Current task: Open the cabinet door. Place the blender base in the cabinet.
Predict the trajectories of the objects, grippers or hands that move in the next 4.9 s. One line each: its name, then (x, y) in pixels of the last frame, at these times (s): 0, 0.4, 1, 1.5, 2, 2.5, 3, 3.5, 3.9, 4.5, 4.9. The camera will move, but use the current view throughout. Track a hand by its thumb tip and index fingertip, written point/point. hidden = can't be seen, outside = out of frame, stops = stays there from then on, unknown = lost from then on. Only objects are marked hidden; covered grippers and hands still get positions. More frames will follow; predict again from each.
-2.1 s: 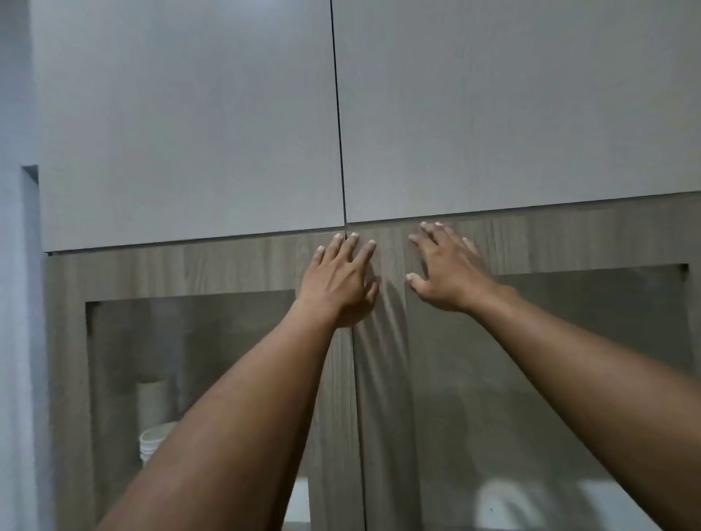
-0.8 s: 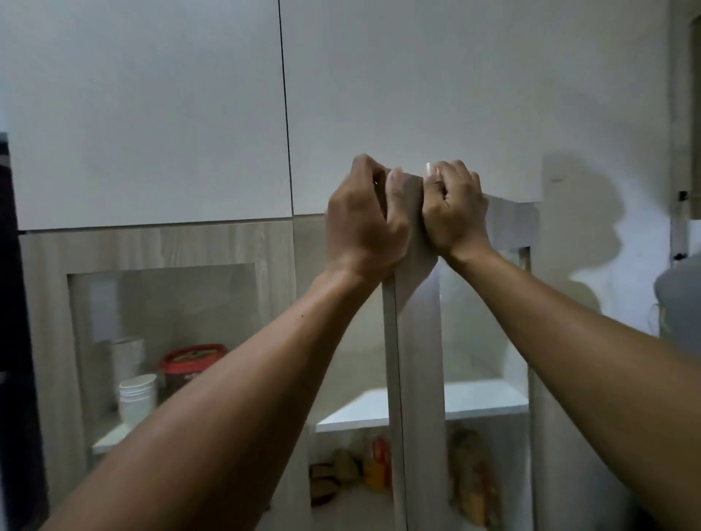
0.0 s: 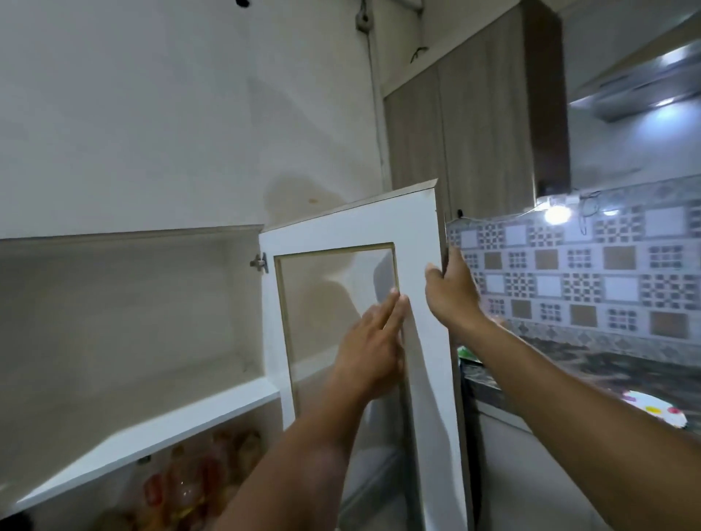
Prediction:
wooden cabinet door with glass panel: (356, 383) (373, 367) (372, 370) (371, 399) stops
left hand: (400, 339)/(405, 292) (410, 361)/(418, 310) (413, 363)/(419, 313) (272, 405)/(277, 347) outside unknown
right hand: (429, 260)/(435, 250) (462, 300)/(484, 272) (468, 331)/(473, 283) (330, 372)/(317, 324) outside outside outside outside outside outside outside

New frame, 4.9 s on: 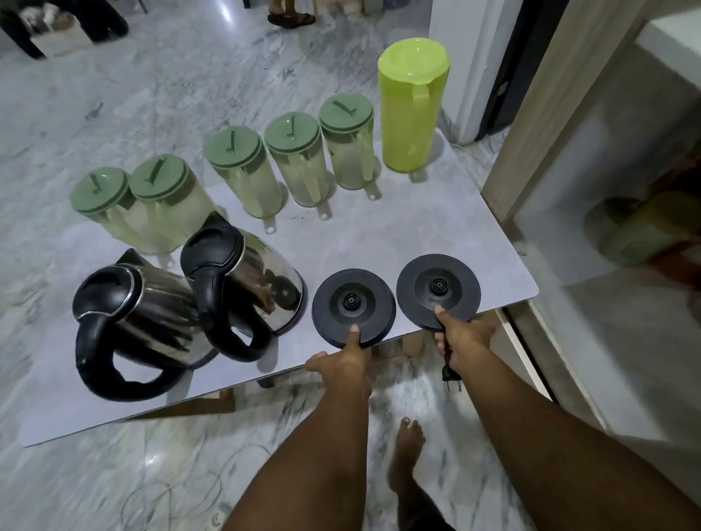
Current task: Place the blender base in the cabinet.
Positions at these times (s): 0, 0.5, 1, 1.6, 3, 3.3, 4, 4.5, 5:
round black kettle base: (354, 308) (359, 340) (598, 495) hidden hidden hidden hidden hidden hidden
round black kettle base: (438, 291) (463, 363) outside hidden hidden hidden hidden hidden hidden
left hand: (355, 318)/(327, 352) (345, 361)/(344, 375) (559, 517)/(533, 506) unknown
right hand: (432, 305)/(456, 321) (468, 390)/(469, 390) outside unknown

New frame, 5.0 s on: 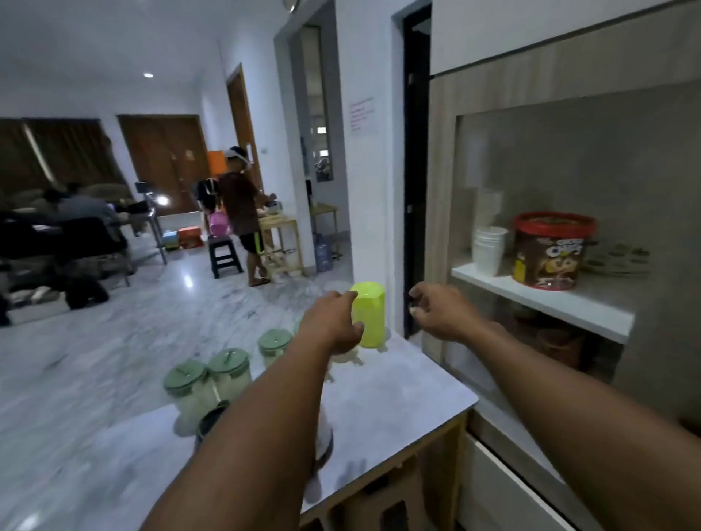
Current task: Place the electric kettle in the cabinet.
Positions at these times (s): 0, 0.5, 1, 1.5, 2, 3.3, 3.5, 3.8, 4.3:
steel electric kettle with black handle: (214, 422) (222, 447) (222, 441) (335, 414) outside outside outside outside outside
steel electric kettle with black handle: (318, 438) (277, 411) (294, 412) (453, 451) outside outside outside outside outside
left hand: (363, 324)/(353, 294) (238, 448)/(202, 455) (229, 425)/(222, 438) (349, 385)/(344, 387) outside outside outside outside outside
right hand: (414, 314)/(411, 300) (282, 427)/(302, 420) (307, 407)/(314, 415) (457, 416)/(463, 420) outside outside outside outside outside

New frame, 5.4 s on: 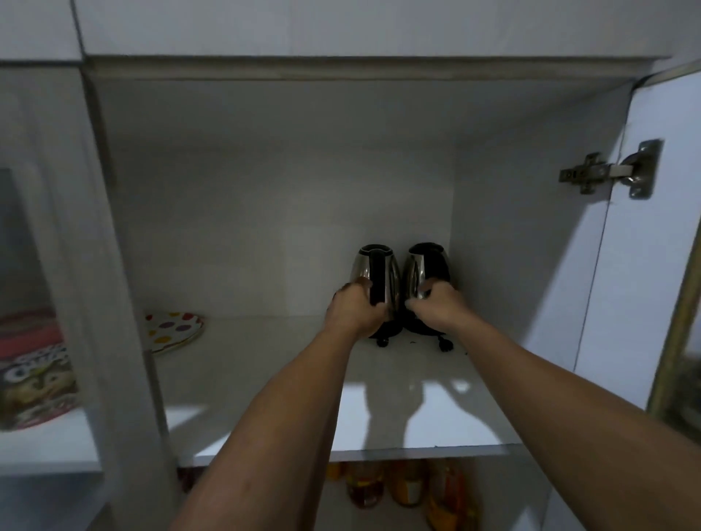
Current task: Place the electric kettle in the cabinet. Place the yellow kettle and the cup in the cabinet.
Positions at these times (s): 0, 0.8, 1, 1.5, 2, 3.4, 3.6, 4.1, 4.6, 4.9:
left hand: (383, 304)/(371, 289) outside unknown
right hand: (408, 300)/(413, 299) outside outside unknown

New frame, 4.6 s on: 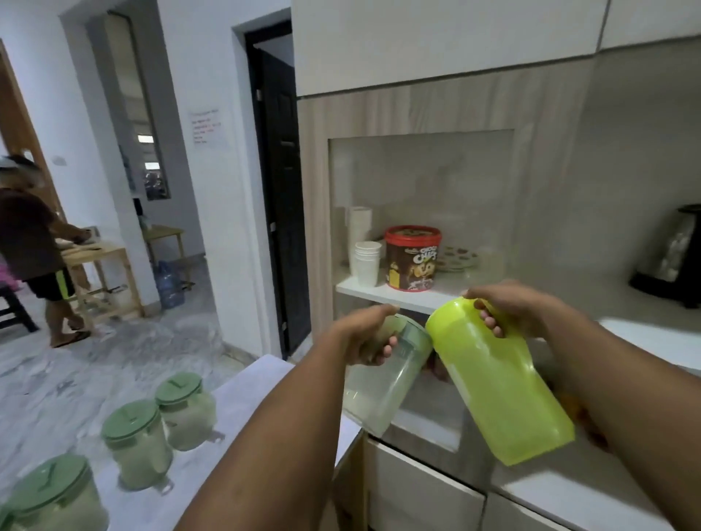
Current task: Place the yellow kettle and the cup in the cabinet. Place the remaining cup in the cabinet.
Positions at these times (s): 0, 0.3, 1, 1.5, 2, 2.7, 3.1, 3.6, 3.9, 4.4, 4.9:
yellow plastic pitcher: (498, 380) outside outside (652, 259) (639, 241) (627, 240) stops
clear jug with green lid: (386, 372) (520, 373) (622, 292) (573, 267) (567, 253) (559, 251) (563, 244) stops
left hand: (398, 310)/(396, 333) (551, 305)/(555, 335) (659, 256)/(661, 269) (599, 250)/(606, 258) (584, 242)/(594, 245) (583, 227)/(569, 236) (630, 218)/(617, 223) (525, 245)/(534, 252) (320, 287)/(325, 294) (133, 417)/(130, 427) (168, 428)/(157, 448)
right hand: (463, 296)/(480, 307) (642, 303)/(678, 317) outside (681, 224)/(670, 242) (654, 208)/(644, 227) (638, 209)/(638, 232) (660, 206)/(660, 217) (556, 241)/(549, 253) (377, 262)/(377, 276) (205, 362)/(212, 365) (189, 411)/(204, 406)

